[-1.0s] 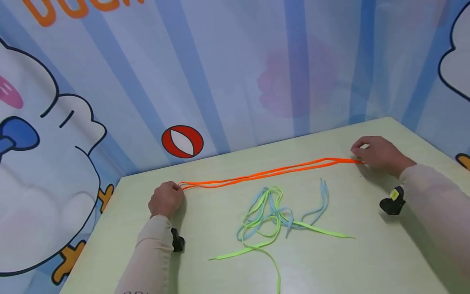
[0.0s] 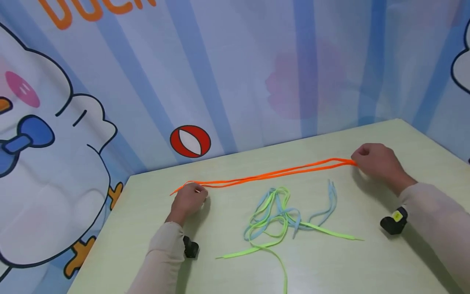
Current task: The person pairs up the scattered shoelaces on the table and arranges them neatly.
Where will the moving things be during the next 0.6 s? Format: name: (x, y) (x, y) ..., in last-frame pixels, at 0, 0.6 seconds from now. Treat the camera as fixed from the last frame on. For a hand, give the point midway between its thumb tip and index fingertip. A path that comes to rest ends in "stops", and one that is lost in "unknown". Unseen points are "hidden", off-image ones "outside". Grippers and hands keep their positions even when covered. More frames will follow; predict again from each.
left hand: (207, 190) (242, 200)
right hand: (344, 157) (320, 166)

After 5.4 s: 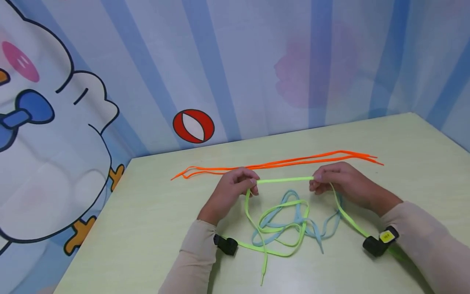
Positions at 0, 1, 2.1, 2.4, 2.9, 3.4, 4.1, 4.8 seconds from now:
neon green shoelace: (286, 180) (285, 166) (276, 163) (273, 164) (273, 164) (271, 163) (274, 167) (275, 175)
left hand: (254, 178) (240, 169) (213, 164) (205, 164) (197, 165) (193, 166) (197, 172) (198, 177)
right hand: (307, 179) (322, 161) (329, 157) (331, 158) (336, 158) (338, 155) (344, 154) (346, 162)

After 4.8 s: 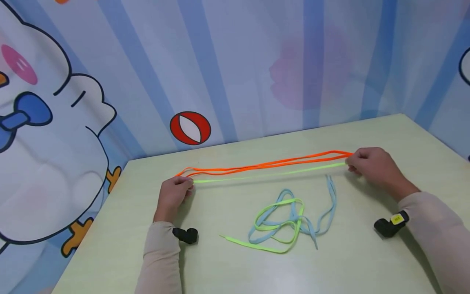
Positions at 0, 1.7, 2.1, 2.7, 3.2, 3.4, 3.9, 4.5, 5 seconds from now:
neon green shoelace: (270, 175) (279, 188) stops
left hand: (195, 178) (196, 191) (195, 190) (197, 183) (212, 182) (219, 182) (237, 190) (259, 204) (264, 214)

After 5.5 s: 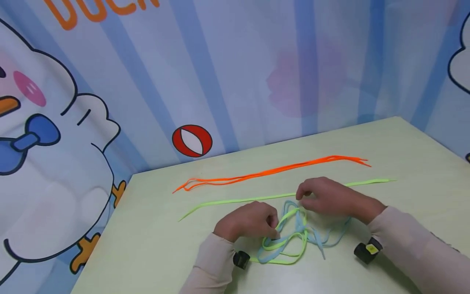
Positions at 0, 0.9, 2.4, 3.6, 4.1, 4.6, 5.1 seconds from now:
neon green shoelace: (283, 220) (290, 223) (281, 195) (273, 176) (272, 169) (274, 161) (275, 159)
left hand: (271, 226) (278, 226) (259, 193) (228, 177) (217, 172) (213, 167) (210, 167)
right hand: (294, 196) (293, 219) (295, 199) (315, 181) (324, 170) (333, 158) (334, 154)

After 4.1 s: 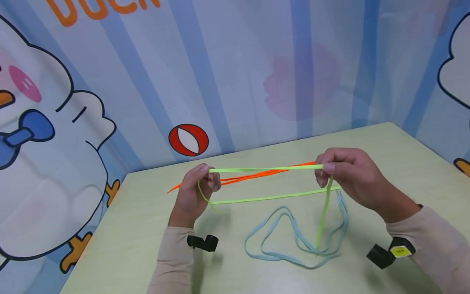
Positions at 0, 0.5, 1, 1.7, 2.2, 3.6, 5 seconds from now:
neon green shoelace: (267, 169) (269, 162) (270, 160) (270, 160) (275, 164) (274, 179) (276, 194)
left hand: (212, 172) (208, 167) (206, 167) (206, 166) (213, 169) (202, 184) (194, 198)
right hand: (318, 171) (326, 159) (328, 156) (328, 157) (330, 161) (337, 169) (351, 180)

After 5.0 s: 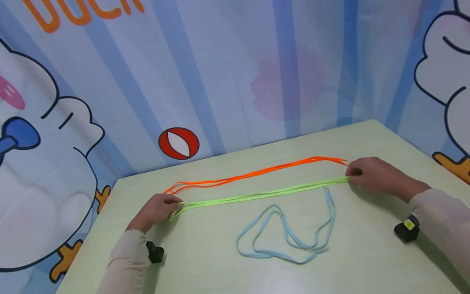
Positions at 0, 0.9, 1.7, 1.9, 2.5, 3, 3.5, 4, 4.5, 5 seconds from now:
pair of light blue shoelaces: (278, 210) (278, 210) (278, 210) (278, 210) (278, 210) (278, 210) (278, 210) (272, 211) (268, 218) (266, 224)
left hand: (186, 200) (182, 206) (198, 197) (206, 198) (225, 205) (250, 214) (253, 219) (252, 226) (249, 230) (245, 227)
right hand: (337, 177) (339, 180) (317, 186) (311, 191) (295, 198) (286, 204) (282, 212) (279, 218) (277, 233) (276, 247)

